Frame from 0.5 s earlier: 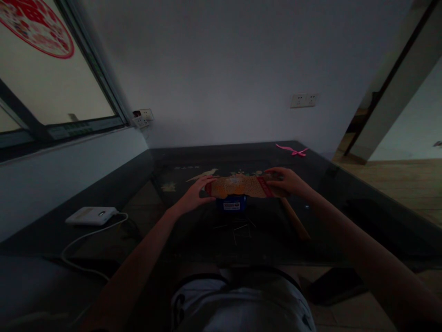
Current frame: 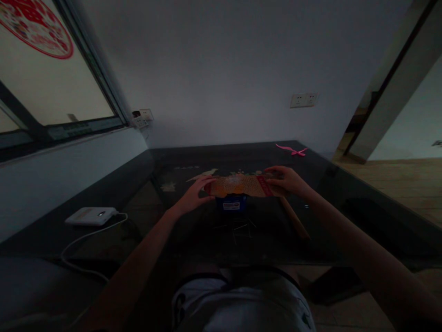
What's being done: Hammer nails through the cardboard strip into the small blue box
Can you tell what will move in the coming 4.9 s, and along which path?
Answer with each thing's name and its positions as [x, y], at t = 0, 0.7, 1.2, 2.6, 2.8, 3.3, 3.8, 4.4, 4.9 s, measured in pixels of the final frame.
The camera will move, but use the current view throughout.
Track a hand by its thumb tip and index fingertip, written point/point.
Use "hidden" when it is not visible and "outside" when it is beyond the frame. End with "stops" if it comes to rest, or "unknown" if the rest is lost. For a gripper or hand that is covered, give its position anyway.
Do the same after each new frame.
hammer with wooden handle: [291, 214] [291, 214] [292, 212] [293, 208] [293, 208] [293, 208] [292, 208] [292, 187] [295, 160]
small metal nail: [219, 226] [219, 226] hidden [216, 176] stops
left hand: [215, 199]/[217, 181] [211, 200]/[212, 181] [215, 229]/[215, 226] [216, 175]/[216, 174] [217, 177]/[217, 176] stops
right hand: [268, 180]/[264, 173] [270, 178]/[266, 174] [286, 198]/[283, 193] [284, 204]/[285, 201] [284, 204]/[286, 202] [284, 204]/[285, 201] [284, 204]/[286, 203] [292, 191]/[289, 191] [293, 166]/[289, 163]

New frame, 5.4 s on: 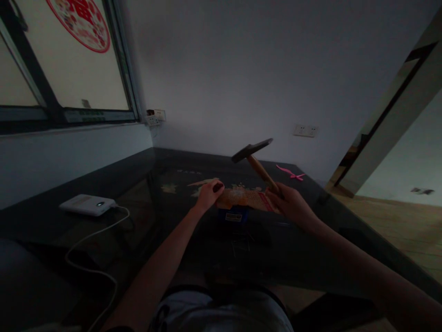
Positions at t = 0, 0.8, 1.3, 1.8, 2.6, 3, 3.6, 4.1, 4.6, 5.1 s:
hammer with wooden handle: [264, 174] [258, 177] [252, 190] [254, 193] [255, 197] [255, 199] [274, 195] [280, 199] stops
left hand: [224, 188]/[224, 188] [224, 188]/[222, 189] [224, 189]/[223, 190] [223, 189]/[222, 189] [224, 189]/[223, 190] [224, 190]/[224, 186] [218, 183]/[221, 181] [241, 242]/[244, 243] [236, 246]/[235, 248] [230, 199]/[233, 197]
right hand: [267, 192]/[271, 197] [253, 186]/[259, 189] [247, 195]/[253, 198] [249, 199]/[255, 202] [249, 200]/[254, 203] [248, 201]/[254, 204] [265, 201]/[267, 199] [270, 205]/[272, 204] stops

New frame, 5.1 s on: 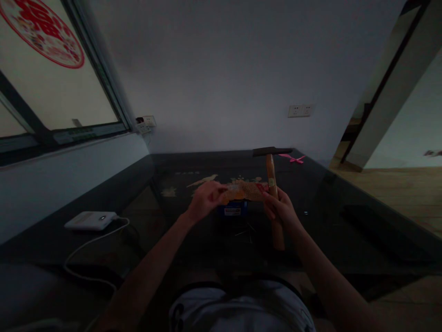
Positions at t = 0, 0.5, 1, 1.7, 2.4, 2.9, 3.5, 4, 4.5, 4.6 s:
hammer with wooden handle: [273, 189] [269, 191] [267, 191] [254, 180] [252, 177] [252, 180] [252, 185] stops
left hand: [222, 195]/[225, 193] [222, 182]/[222, 180] [222, 185]/[222, 183] stops
right hand: [263, 193]/[267, 192] [260, 196]/[263, 194] [257, 197]/[261, 195] [253, 193]/[253, 192] [252, 190]/[250, 189] [251, 193]/[250, 192] stops

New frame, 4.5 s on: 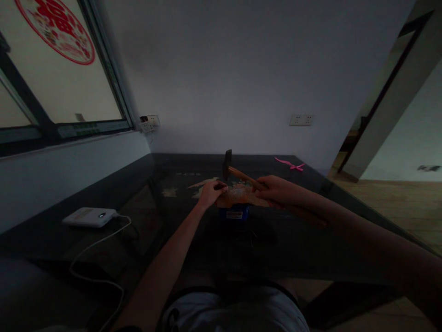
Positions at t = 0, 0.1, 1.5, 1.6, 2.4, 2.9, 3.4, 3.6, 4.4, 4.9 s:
hammer with wooden handle: [258, 184] [257, 188] [251, 192] [250, 193] [251, 193] [251, 193] [254, 182] [251, 184] [249, 188] [252, 188]
right hand: [256, 197]/[255, 196] [255, 200]/[255, 199] [246, 200]/[245, 198] [245, 201]/[244, 198] [246, 201]/[241, 196] [245, 201]/[242, 198] [248, 190]/[249, 190] [247, 193]/[249, 194] [248, 197]/[245, 197] [249, 197]/[247, 198]

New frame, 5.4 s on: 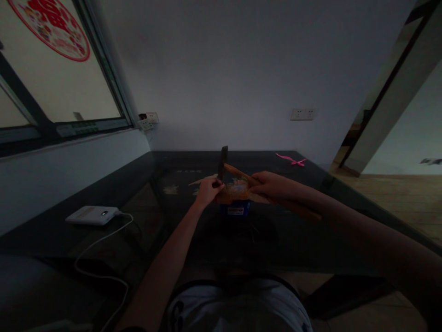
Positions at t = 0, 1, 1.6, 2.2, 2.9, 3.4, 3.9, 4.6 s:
hammer with wooden handle: [253, 182] [253, 188] [263, 182] [290, 194] [312, 216] [313, 217] [312, 217] [303, 203]
left hand: [223, 186]/[222, 187] [223, 186]/[222, 187] [224, 187]/[224, 186] [220, 180]/[223, 178] [246, 240]/[245, 237] [244, 232]/[248, 231] [244, 239]/[246, 238] [241, 232]/[243, 232]
right hand: [251, 192]/[250, 194] [250, 196]/[252, 196] [259, 192]/[258, 192] [282, 202]/[278, 199] [305, 225]/[301, 221] [306, 225]/[302, 220] [304, 225]/[302, 221] [298, 214]/[294, 211]

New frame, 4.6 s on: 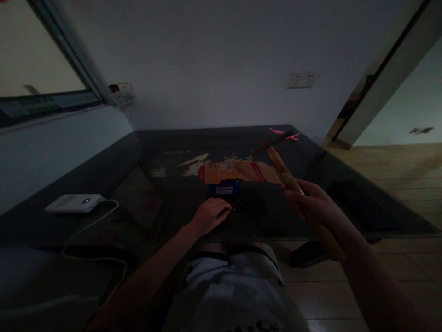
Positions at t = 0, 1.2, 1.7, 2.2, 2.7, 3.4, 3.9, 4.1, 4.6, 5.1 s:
hammer with wooden handle: [290, 182] [294, 182] [281, 175] [250, 165] [254, 162] [252, 170] [253, 170] [253, 166] [271, 164] [292, 183]
small metal nail: hidden [221, 159] [219, 163] [218, 167] [219, 165] [217, 168] [217, 167] [217, 164] [218, 165] hidden
left hand: [228, 212]/[231, 212] [220, 159]/[219, 158] [218, 164]/[218, 162] stops
right hand: [284, 193]/[281, 190] [287, 192]/[284, 189] [273, 186]/[269, 182] [248, 174]/[248, 174] [250, 175]/[250, 175] [247, 181]/[249, 180] [246, 181]/[249, 180] [248, 179]/[247, 178] [262, 176]/[259, 172] [285, 196]/[279, 189]

